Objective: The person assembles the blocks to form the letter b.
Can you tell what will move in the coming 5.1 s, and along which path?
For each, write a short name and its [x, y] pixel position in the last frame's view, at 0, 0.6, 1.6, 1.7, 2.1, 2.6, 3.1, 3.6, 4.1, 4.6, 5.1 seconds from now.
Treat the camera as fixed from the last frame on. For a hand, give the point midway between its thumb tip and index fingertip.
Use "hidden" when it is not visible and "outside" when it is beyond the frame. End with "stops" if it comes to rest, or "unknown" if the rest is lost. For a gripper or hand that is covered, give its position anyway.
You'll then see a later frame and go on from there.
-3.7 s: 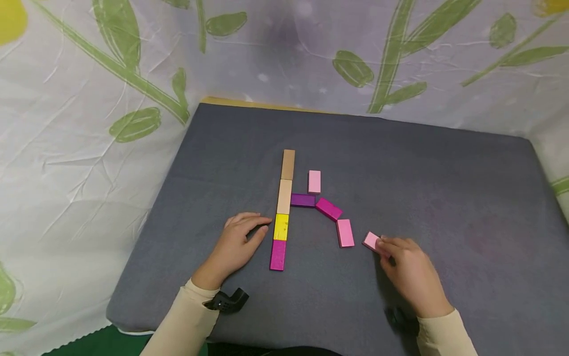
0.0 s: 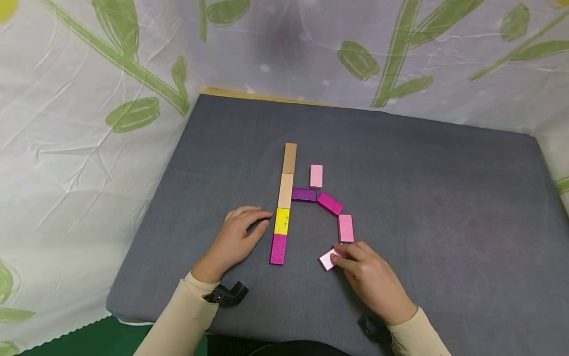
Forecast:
right hand: [331, 259] [332, 262] [329, 267] [329, 268] [329, 267] [329, 266] [331, 262] [346, 223] [342, 183] [321, 167] [313, 173]

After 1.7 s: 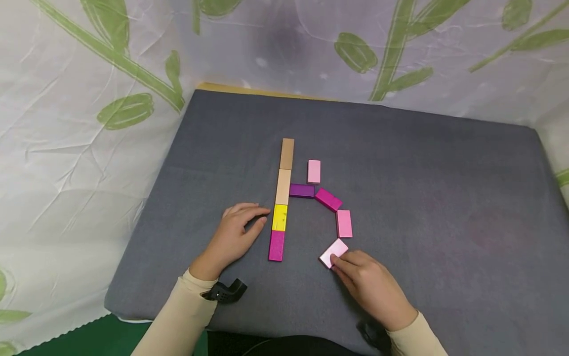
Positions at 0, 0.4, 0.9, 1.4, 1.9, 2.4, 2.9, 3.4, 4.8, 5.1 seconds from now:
right hand: [328, 264] [327, 264] [327, 262] [329, 258] [344, 220] [339, 179] [319, 163] [311, 169] [311, 162] [310, 164]

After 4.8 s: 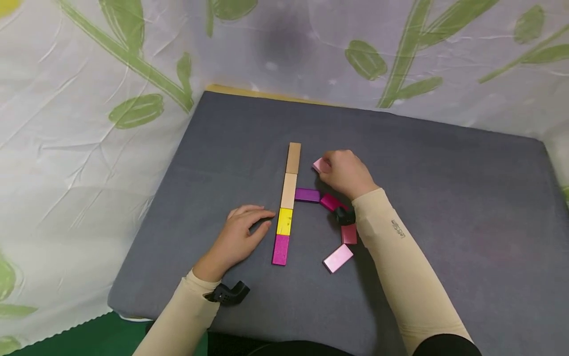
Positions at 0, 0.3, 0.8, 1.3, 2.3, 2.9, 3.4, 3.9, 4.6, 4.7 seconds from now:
light pink block: [321, 166] [320, 168] [317, 192] [314, 218] [303, 256] stops
right hand: [318, 167] [317, 169] [313, 192] [309, 218] [296, 256] [294, 259] [293, 259] [291, 260] [301, 257] [304, 258]

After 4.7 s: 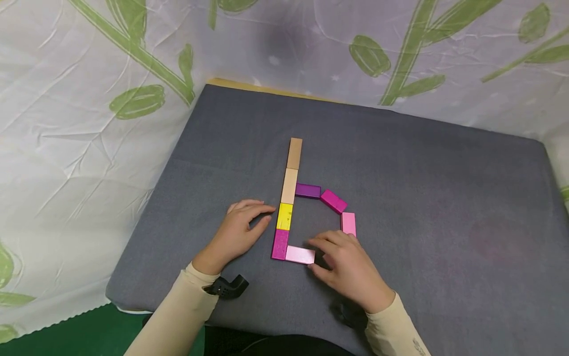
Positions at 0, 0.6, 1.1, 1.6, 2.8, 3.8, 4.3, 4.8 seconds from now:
right hand: [304, 254] [332, 261] [333, 258] [329, 256] [326, 253] [344, 226] stops

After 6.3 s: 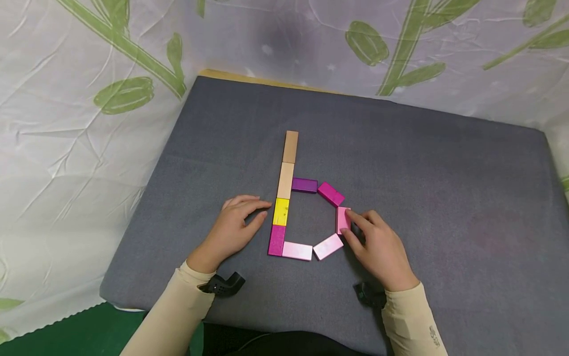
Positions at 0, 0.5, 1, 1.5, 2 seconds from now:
right hand: [339, 221] [341, 220] [335, 193] [327, 192] unknown

